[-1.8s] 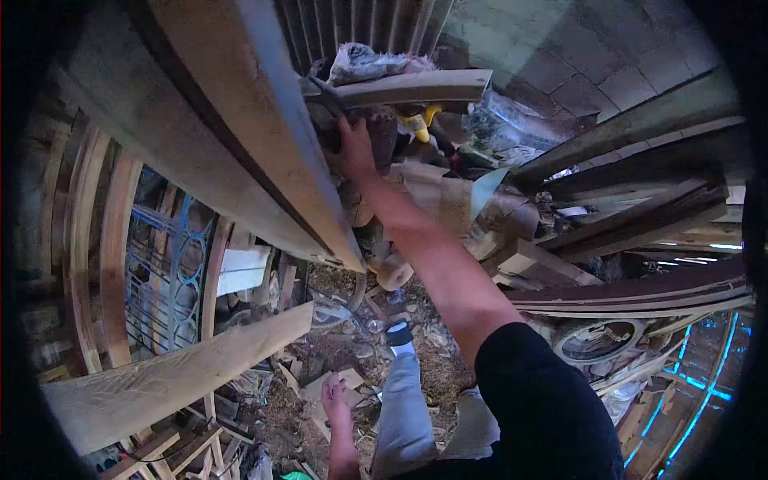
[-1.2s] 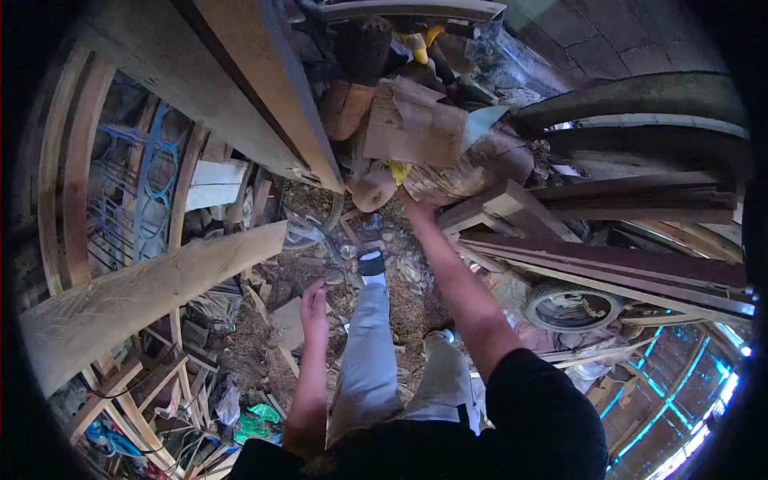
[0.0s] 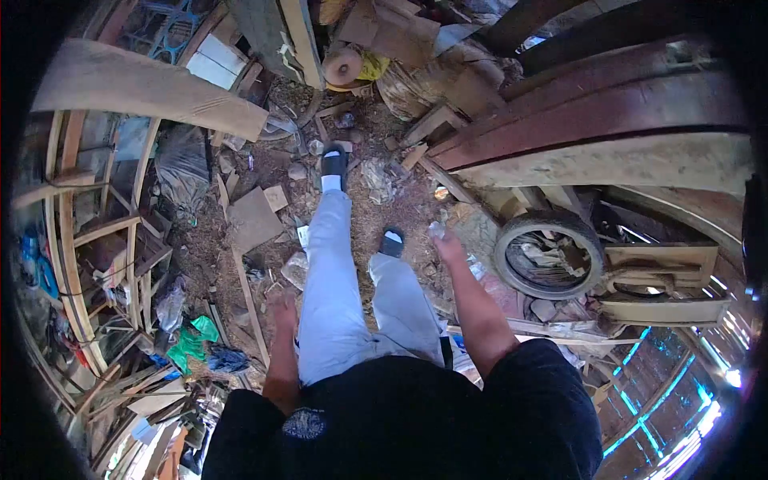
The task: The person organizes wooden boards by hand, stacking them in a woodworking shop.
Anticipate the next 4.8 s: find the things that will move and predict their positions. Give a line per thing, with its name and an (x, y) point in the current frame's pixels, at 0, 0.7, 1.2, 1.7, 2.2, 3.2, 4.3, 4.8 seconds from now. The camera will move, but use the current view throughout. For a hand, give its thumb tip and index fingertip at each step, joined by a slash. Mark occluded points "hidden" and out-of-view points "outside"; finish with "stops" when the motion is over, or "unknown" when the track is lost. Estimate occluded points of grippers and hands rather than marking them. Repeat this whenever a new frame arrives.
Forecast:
left hand: (289, 294)/(286, 295) (278, 357)/(274, 362) (240, 363)/(242, 366) (218, 379)/(220, 377) (249, 422)/(257, 425) (275, 457)/(285, 455) (293, 468)/(297, 465) outside
right hand: (432, 235)/(447, 230) (412, 239)/(431, 223) (382, 291)/(407, 272) (272, 337)/(276, 320) (188, 393)/(173, 382) (180, 398)/(174, 391) (231, 458)/(227, 455) (229, 469)/(218, 466)

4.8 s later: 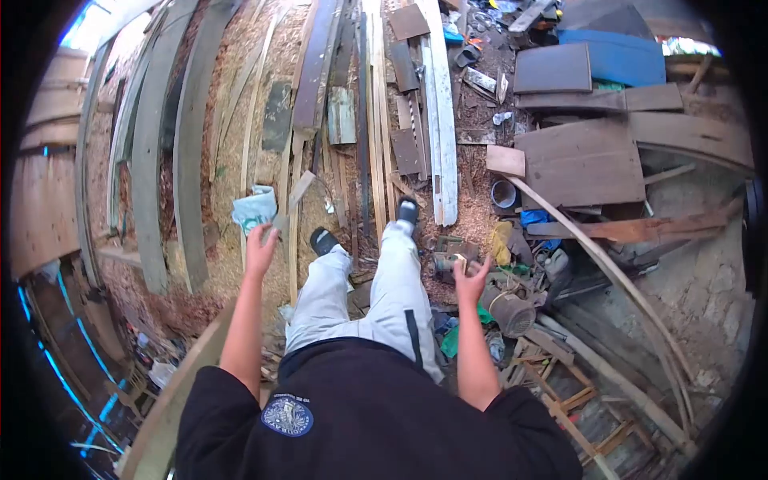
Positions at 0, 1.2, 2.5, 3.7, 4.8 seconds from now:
long white-painted notched wooden board: (439, 114) (439, 114) (446, 105) (388, 84) (385, 66)
left hand: (277, 232)/(270, 225) (441, 182)/(435, 179) (445, 182)/(439, 185) (344, 205)/(347, 203) (360, 197)/(359, 209)
right hand: (457, 263)/(489, 254) (452, 189)/(467, 177) (453, 196)/(469, 183) (378, 160)/(377, 169) (394, 128)/(395, 139)

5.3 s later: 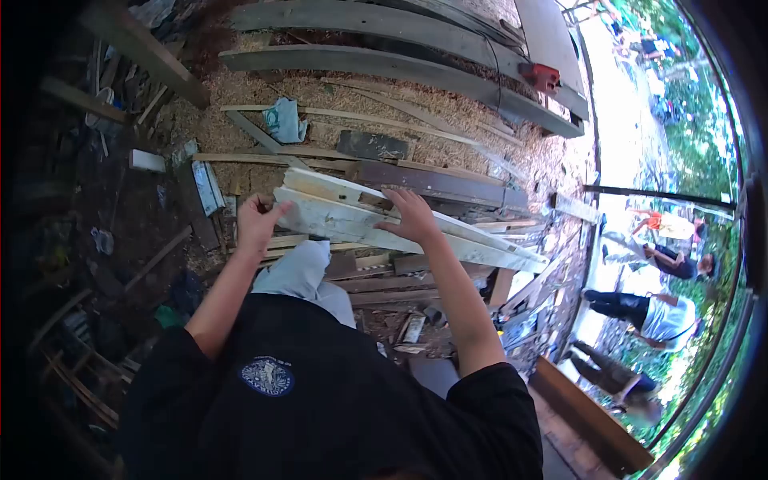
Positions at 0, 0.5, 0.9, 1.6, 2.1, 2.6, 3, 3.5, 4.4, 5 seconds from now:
long white-painted notched wooden board: (420, 230) (415, 230) (408, 270) (412, 290) (426, 240) (212, 326) (262, 293) (337, 270) (306, 198) (36, 320)
left hand: (288, 204)/(276, 206) (293, 205)/(282, 203) (359, 285)/(365, 267) (376, 303)/(385, 299) (411, 309)/(401, 298) (175, 346)/(204, 335) (322, 335)/(324, 298) (357, 318)/(352, 296) (395, 299)/(389, 293) (159, 398)/(168, 373)
right hand: (378, 226)/(387, 192) (389, 208)/(398, 196) (395, 271)/(408, 255) (421, 278)/(424, 269) (472, 235)/(469, 215) (234, 326)/(280, 295) (237, 316)/(274, 291) (434, 295)/(424, 253) (421, 274)/(425, 267) (167, 405)/(205, 365)

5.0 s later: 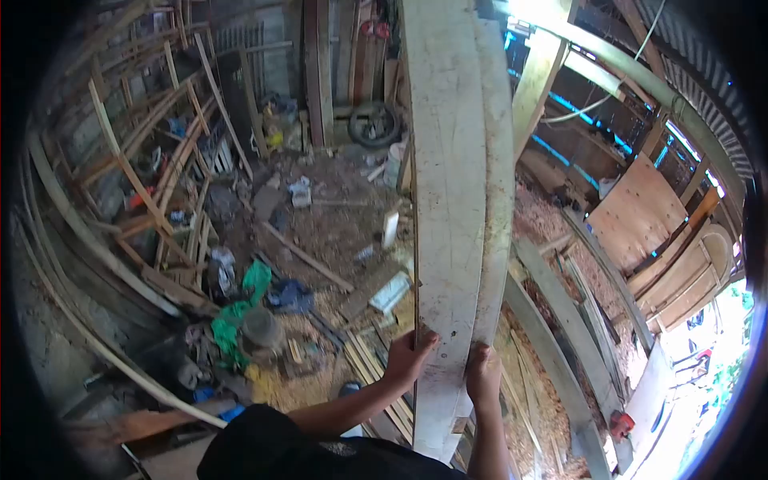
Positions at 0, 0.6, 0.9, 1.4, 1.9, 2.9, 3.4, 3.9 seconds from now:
long white-painted notched wooden board: (458, 216) (361, 144) (344, 144) (328, 205) (302, 234) (376, 198) (351, 176) hidden
left hand: (432, 336)/(433, 339) (355, 277)/(357, 286) (346, 278)/(342, 286) (322, 251)/(324, 256) (297, 256)/(304, 261) (365, 227)/(366, 233) (337, 137)/(331, 142) unknown
right hand: (487, 349)/(472, 365) (401, 283)/(402, 303) (384, 275)/(387, 294) (354, 253)/(359, 264) (329, 265)/(339, 272) (393, 227)/(388, 234) (360, 136)/(352, 145) unknown

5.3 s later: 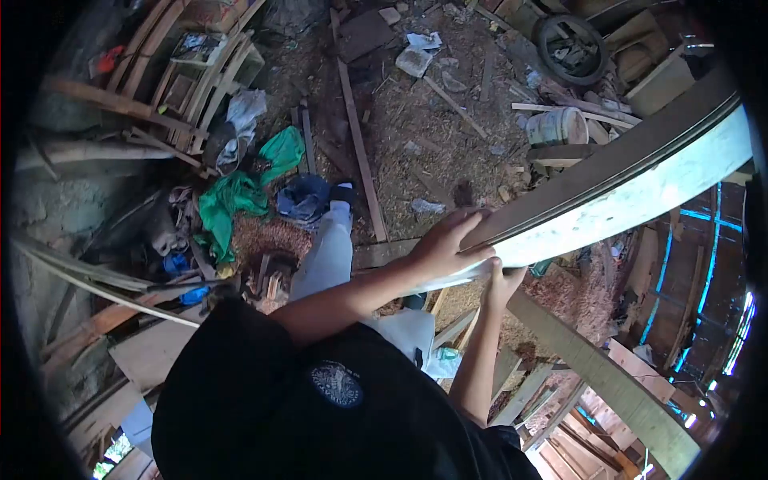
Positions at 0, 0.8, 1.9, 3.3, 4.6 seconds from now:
long white-painted notched wooden board: (582, 216) (637, 174) hidden outside hidden
left hand: (491, 256)/(484, 216) (498, 234)/(492, 205) unknown
right hand: (496, 258)/(520, 246) (549, 258)/(537, 244) unknown

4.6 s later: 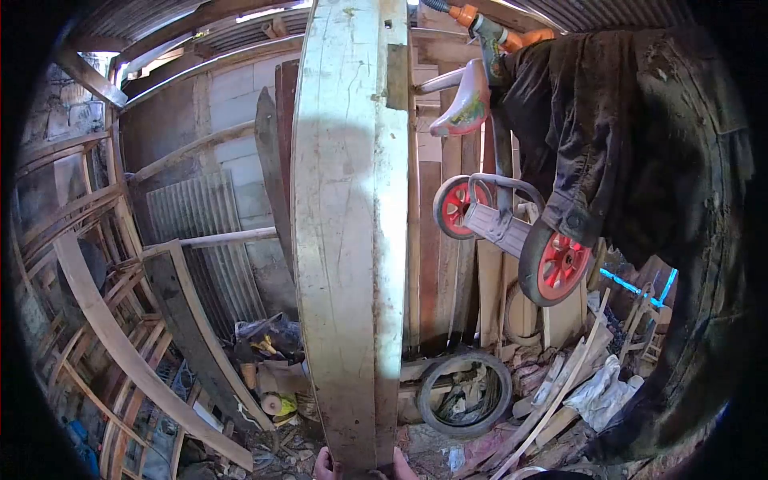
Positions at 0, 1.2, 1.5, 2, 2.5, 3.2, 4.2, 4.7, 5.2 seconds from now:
long white-painted notched wooden board: (350, 288) (249, 330) (231, 346) (236, 314) (234, 295) (237, 251) (277, 228) (279, 253) (281, 284)
left hand: (348, 443)/(334, 426) (269, 430)/(276, 424) (249, 412)/(252, 412) (231, 337)/(232, 336) (220, 310)/(225, 309) (229, 304)/(236, 304) (263, 279)/(265, 286) (265, 290)/(265, 289) (268, 290)/(268, 292)
right hand: (391, 453)/(379, 443) (316, 436)/(316, 422) (295, 396)/(295, 385) (277, 336)/(279, 327) (262, 312)/(265, 305) (255, 307)/(257, 304) (288, 287)/(290, 291) (286, 303)/(295, 307) (291, 306)/(298, 311)

